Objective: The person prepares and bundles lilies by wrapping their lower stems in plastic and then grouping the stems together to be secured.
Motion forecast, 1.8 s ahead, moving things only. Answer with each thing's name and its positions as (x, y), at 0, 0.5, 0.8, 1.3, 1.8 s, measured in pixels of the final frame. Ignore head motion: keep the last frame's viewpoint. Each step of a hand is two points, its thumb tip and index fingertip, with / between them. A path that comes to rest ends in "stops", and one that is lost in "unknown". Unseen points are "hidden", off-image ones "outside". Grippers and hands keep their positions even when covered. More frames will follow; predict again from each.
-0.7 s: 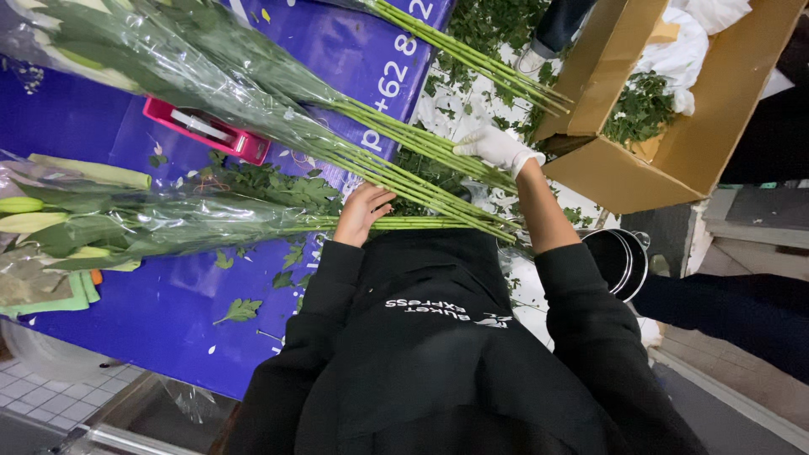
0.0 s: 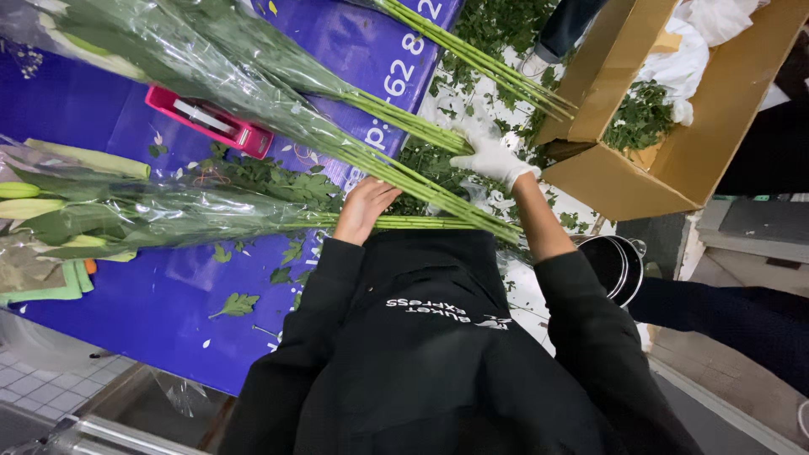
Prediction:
left hand: (387, 183)/(388, 174) (394, 184)/(394, 169) (414, 240)/(419, 252) (416, 233)/(414, 226) (415, 233)/(411, 226)
right hand: (440, 170)/(441, 124) (425, 232)/(425, 222) (438, 210)/(435, 221) (441, 239)/(436, 226) (461, 237)/(440, 214)

